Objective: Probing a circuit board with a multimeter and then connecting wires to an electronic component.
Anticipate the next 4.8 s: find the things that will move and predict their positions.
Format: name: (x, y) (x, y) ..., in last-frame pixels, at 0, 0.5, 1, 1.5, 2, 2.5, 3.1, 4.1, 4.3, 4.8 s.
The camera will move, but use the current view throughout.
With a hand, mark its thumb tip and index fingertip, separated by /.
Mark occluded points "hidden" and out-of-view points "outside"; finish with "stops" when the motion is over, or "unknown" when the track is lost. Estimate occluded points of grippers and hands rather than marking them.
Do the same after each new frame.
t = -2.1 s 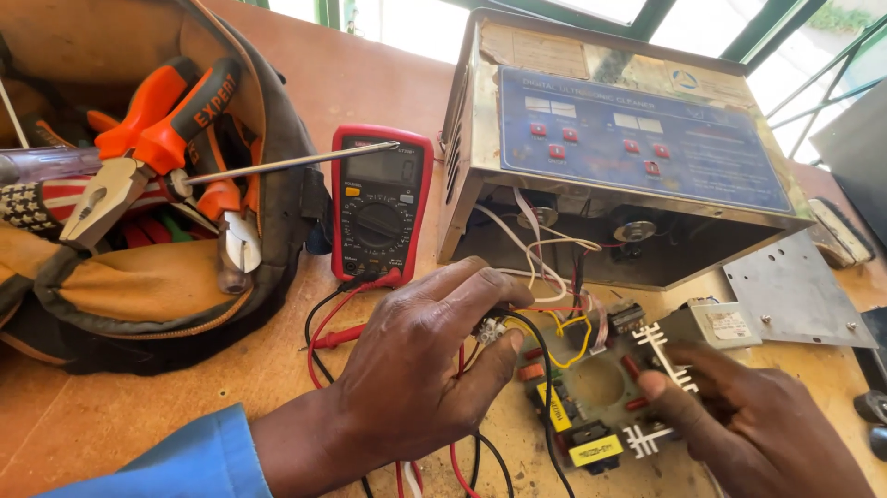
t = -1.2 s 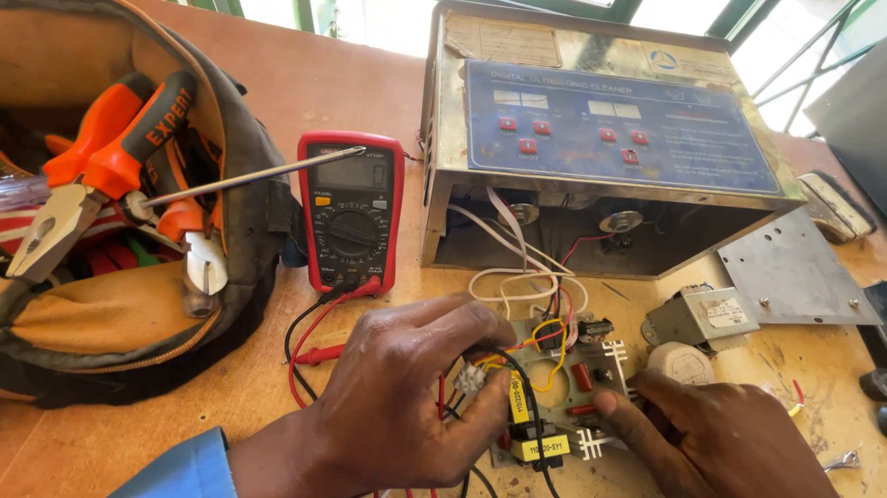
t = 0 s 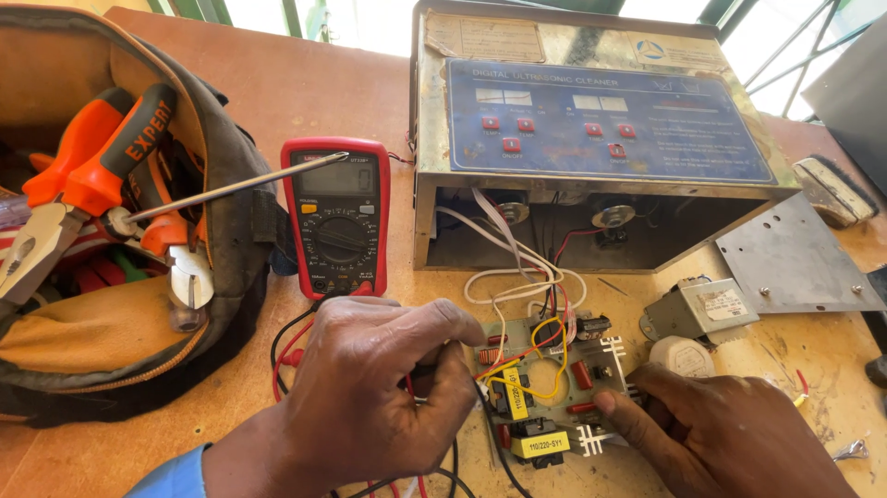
left hand: (456, 349)/(478, 351) (449, 347)/(465, 342) (457, 354)/(477, 345) (459, 354)/(475, 345) (452, 346)/(469, 343) (439, 320)/(462, 324) (438, 331)/(450, 324) (457, 337)/(460, 328) (458, 338)/(461, 336) (490, 339)/(490, 347)
right hand: (603, 404)/(638, 423) (609, 408)/(668, 448) (594, 414)/(655, 453) (590, 417)/(654, 453) (586, 418)/(654, 451) (588, 416)/(647, 450) (584, 417)/(644, 446) (586, 416)/(643, 439) (581, 413)/(643, 442) (580, 409)/(649, 440)

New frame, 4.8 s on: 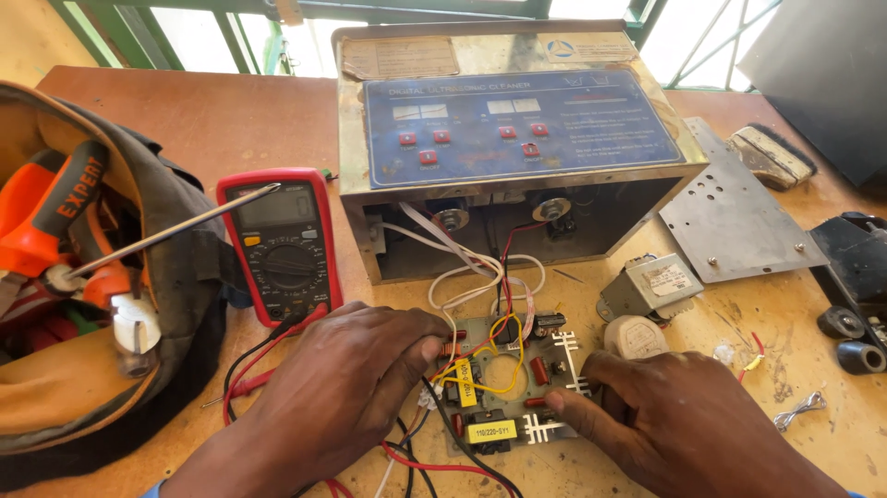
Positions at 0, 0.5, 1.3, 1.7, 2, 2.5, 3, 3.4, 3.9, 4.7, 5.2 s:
thin red wire: (510, 239) (510, 239) (495, 243) (527, 251) (547, 251) (546, 249) (532, 251) (502, 254) (500, 258) (506, 250) (513, 250)
left hand: (438, 346)/(446, 353) (428, 345)/(421, 363) (476, 438)/(481, 334) (476, 434)/(468, 319) (481, 439)/(466, 317) (479, 439)/(471, 323) (479, 432)/(466, 326) (493, 471)/(479, 317) (493, 475)/(468, 328) (487, 468)/(475, 324) (489, 468)/(482, 316)
right hand: (549, 401)/(618, 422) (552, 393)/(579, 394) (503, 297)/(503, 265) (523, 300)/(524, 281) (544, 287)/(548, 286) (538, 283)/(541, 284) (523, 298)/(523, 291) (488, 317)/(515, 310) (493, 308)/(510, 303) (499, 303)/(508, 302) (500, 304)/(510, 302)

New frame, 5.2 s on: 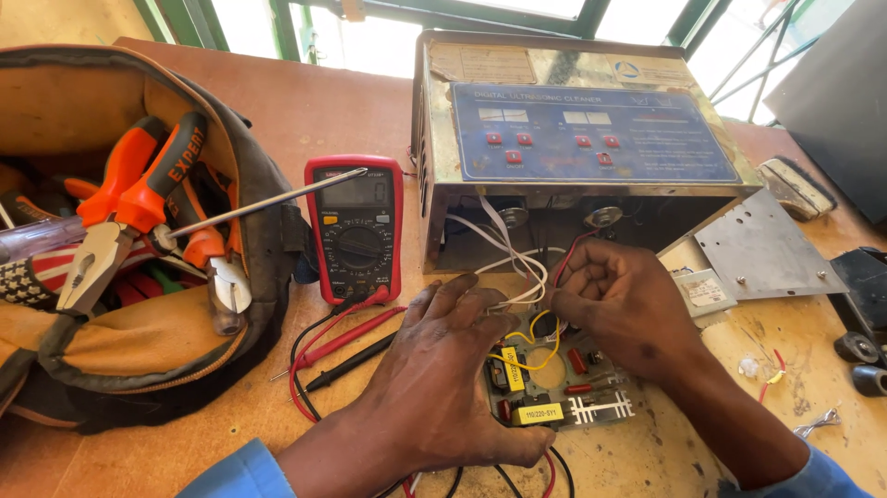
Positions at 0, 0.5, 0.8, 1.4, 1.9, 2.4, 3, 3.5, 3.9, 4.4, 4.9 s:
green circuit board: (554, 367) (555, 369) (557, 368) (559, 367) (557, 366) (559, 366) (580, 372) stops
yellow wire pair: (543, 338) (550, 325) (548, 329) (558, 325) (577, 331) (581, 331) (602, 319) (624, 307) (609, 310) (607, 312) (607, 319)
thin red wire: (571, 250) (582, 248) (581, 248) (595, 247) stops
left hand: (543, 449)/(541, 309) (543, 446)/(547, 300) (542, 447)/(541, 307) (549, 441)/(545, 309) (546, 440)/(547, 315) (548, 438)/(546, 319) (586, 342)/(584, 300) (596, 315)/(578, 320) (582, 315)/(569, 340) (578, 315)/(568, 342) (569, 307)/(566, 337)
right hand: (546, 301)/(557, 301) (552, 278)/(570, 264) (557, 282)/(558, 283) (572, 279)/(570, 278) (597, 271)/(564, 279) (599, 324)/(584, 290) (585, 312)/(577, 284) (591, 307)/(583, 286) (592, 306)/(577, 280) (588, 310)/(571, 280) (592, 304)/(576, 289)

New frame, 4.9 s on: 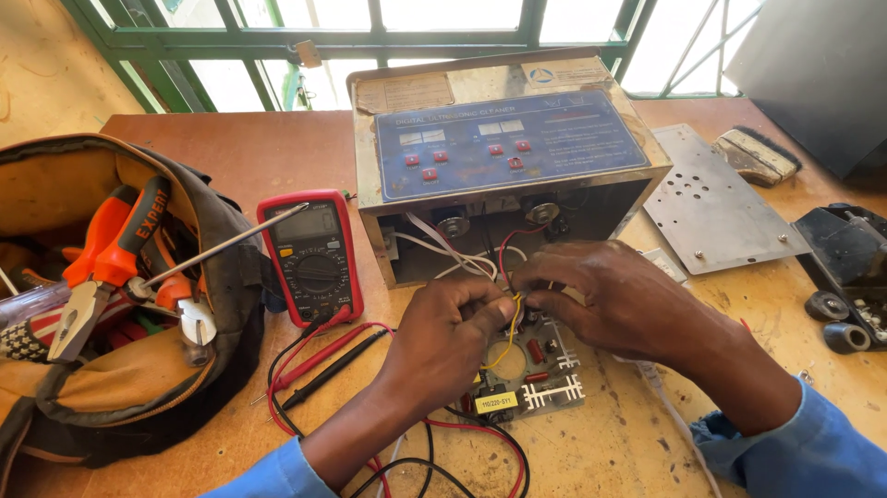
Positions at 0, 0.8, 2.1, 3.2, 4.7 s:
left hand: (510, 303)/(510, 331) (502, 305)/(482, 333) (510, 312)/(498, 342) (502, 309)/(486, 339) (508, 307)/(497, 333)
right hand: (526, 298)/(515, 285) (548, 280)/(538, 270) (551, 291)/(540, 280) (535, 307)/(518, 288) (530, 304)/(512, 291)

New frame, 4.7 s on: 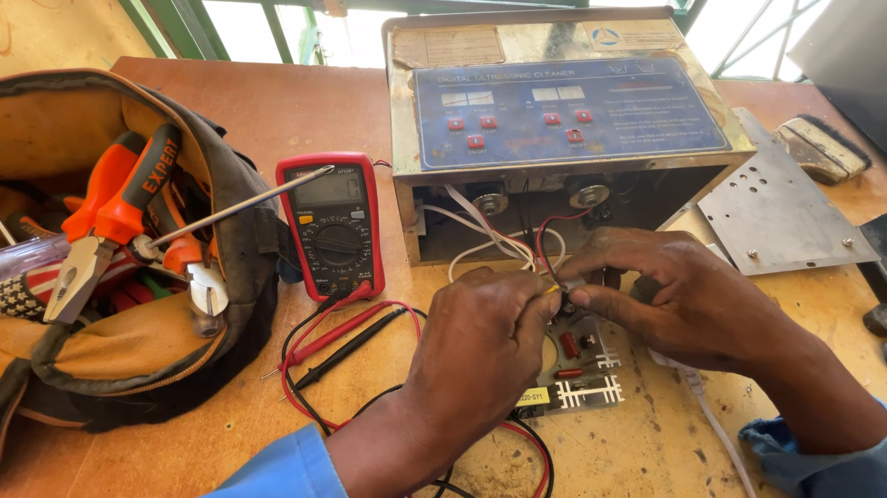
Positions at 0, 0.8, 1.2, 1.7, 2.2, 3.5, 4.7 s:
yellow wire pair: (553, 290) (552, 287) (551, 286) (552, 286) (555, 287) (553, 310) hidden
thin red wire: (542, 235) (542, 233) (542, 234) (545, 233) (544, 235) (564, 229) (557, 230)
left hand: (551, 297)/(536, 325) (547, 291)/(539, 317) (545, 291)/(528, 324) (550, 293)/(530, 323) (548, 289)/(538, 318) (551, 280)/(549, 280) (543, 292)/(542, 304)
right hand: (575, 296)/(552, 279) (575, 294)/(557, 277) (575, 298)/(555, 281) (567, 300)/(558, 278) (566, 298)/(551, 280) (577, 289)/(570, 272) (569, 289)/(562, 266)

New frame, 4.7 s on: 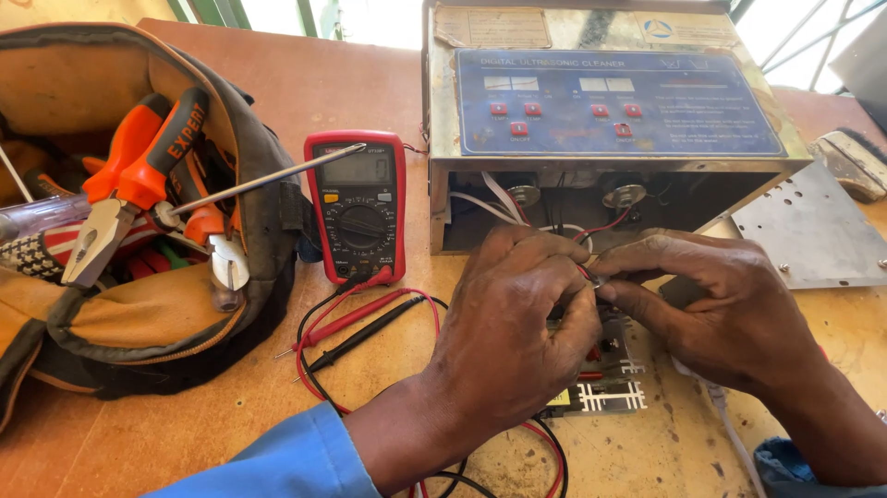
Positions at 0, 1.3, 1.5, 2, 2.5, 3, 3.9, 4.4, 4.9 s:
yellow wire pair: hidden (576, 324) (575, 321) (571, 324) (581, 317) (572, 329) (584, 304) (593, 317) (588, 320)
thin red wire: (597, 230) (585, 228) (577, 229) (578, 224) (584, 223) (584, 228) (594, 228) stops
left hand: (579, 293)/(577, 305) (578, 285)/(580, 292) (569, 293)/(569, 300) (578, 282)/(573, 294) (581, 282)/(583, 269) (554, 295)/(577, 304) (591, 262)/(581, 273) (572, 305)/(584, 300) (555, 313)/(569, 328)
right hand: (602, 292)/(595, 267) (592, 303)/(594, 282) (587, 301)/(590, 284) (585, 294)/(587, 272) (591, 293)/(593, 272) (587, 303)/(595, 286) (605, 286)/(610, 270) (621, 294)/(619, 275) (615, 297)/(614, 283)

